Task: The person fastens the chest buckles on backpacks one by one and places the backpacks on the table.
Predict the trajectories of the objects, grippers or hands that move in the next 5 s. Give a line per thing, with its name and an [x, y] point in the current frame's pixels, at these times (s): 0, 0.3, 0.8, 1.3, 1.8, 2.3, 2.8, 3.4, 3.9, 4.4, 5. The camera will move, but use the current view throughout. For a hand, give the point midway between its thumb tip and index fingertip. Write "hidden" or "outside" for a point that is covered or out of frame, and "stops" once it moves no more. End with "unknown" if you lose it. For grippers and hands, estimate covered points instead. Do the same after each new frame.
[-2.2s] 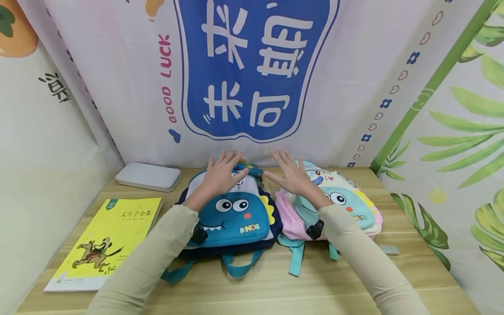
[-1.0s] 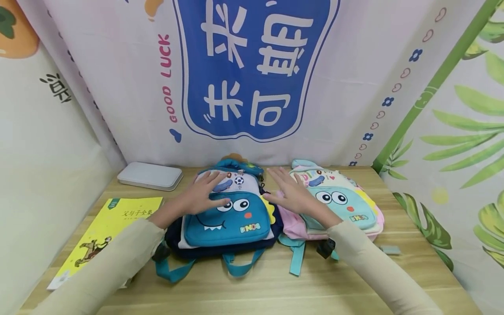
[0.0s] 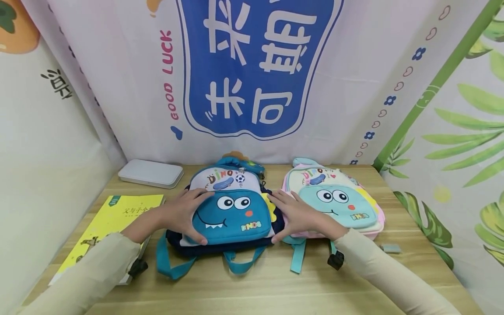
navy and teal dinosaur backpack: [227, 207] [227, 207] [227, 207] [224, 208] [225, 207] [224, 206] [225, 202] [234, 197] [245, 190] [247, 186] [236, 186]
left hand: [205, 215] [205, 218] [208, 220] [211, 222] [210, 220] [210, 216] [210, 213] [219, 205] [230, 200] [228, 201] [205, 162]
right hand: [262, 216] [264, 218] [264, 219] [262, 221] [257, 206] [251, 188] [249, 182] [251, 170] [248, 162] [232, 162] [218, 168]

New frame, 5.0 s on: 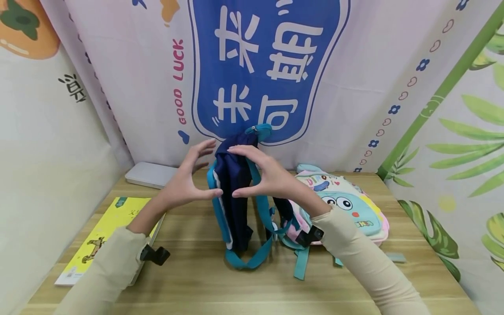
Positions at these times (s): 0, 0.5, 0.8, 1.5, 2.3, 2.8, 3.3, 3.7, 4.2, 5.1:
navy and teal dinosaur backpack: [243, 190] [241, 190] [242, 190] [235, 187] [224, 187] [219, 189] [214, 190] [210, 193] [208, 198] [218, 206]
left hand: [212, 166] [225, 164] [224, 164] [212, 165] [196, 168] [193, 171] [186, 173] [177, 176] [167, 184] [168, 206]
right hand: [225, 172] [225, 173] [227, 171] [249, 173] [252, 207] [241, 214] [234, 218] [229, 221] [224, 225] [234, 228]

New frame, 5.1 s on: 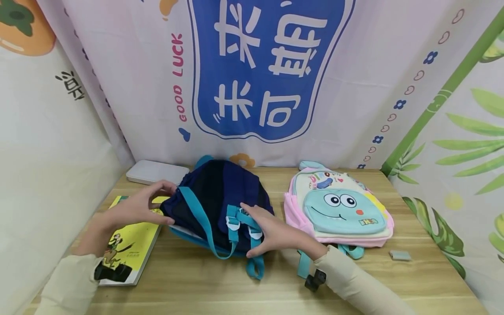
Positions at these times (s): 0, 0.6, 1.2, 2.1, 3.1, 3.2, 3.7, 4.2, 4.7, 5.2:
navy and teal dinosaur backpack: [220, 205] [230, 206] stops
left hand: [170, 205] [176, 220] [180, 222] [189, 194] [243, 207] [241, 208] [237, 212] stops
right hand: [237, 227] [245, 224] [246, 221] [247, 221] [247, 222] [247, 222] [246, 225] [245, 220] [246, 216] [245, 216]

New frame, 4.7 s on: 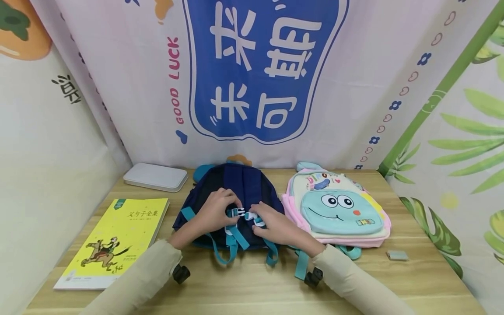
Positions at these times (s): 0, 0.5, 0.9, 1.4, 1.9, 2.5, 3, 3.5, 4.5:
right hand: [243, 218] [242, 217] [242, 216] [237, 213] stops

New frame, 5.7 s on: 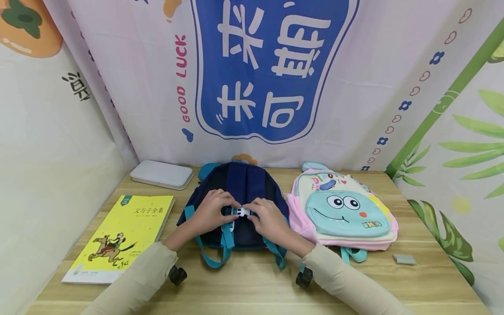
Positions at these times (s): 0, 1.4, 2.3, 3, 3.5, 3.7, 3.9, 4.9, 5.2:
left hand: [233, 213] [236, 214] [237, 214] [238, 214] [252, 209] [261, 209] [272, 209] [308, 217] [310, 220]
right hand: [239, 211] [240, 213] [240, 213] [240, 213] [255, 208] [263, 207] [274, 205] [345, 217] [358, 217]

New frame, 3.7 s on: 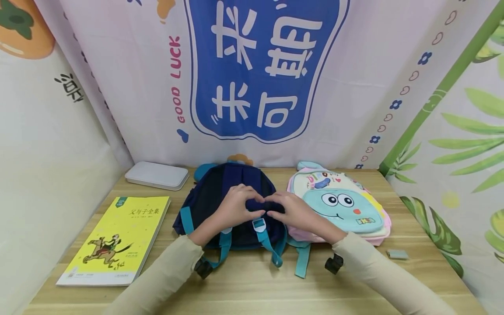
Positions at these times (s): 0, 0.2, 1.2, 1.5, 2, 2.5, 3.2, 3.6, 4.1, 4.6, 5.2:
left hand: [257, 208] [267, 208] [304, 215] [305, 218] [304, 218] [303, 219] [303, 219] [304, 219] [303, 220] [303, 221] [309, 223]
right hand: [259, 206] [270, 204] [339, 214] [352, 214] [364, 212] [365, 213] [365, 213] [365, 212] [367, 207] [367, 196] [370, 184]

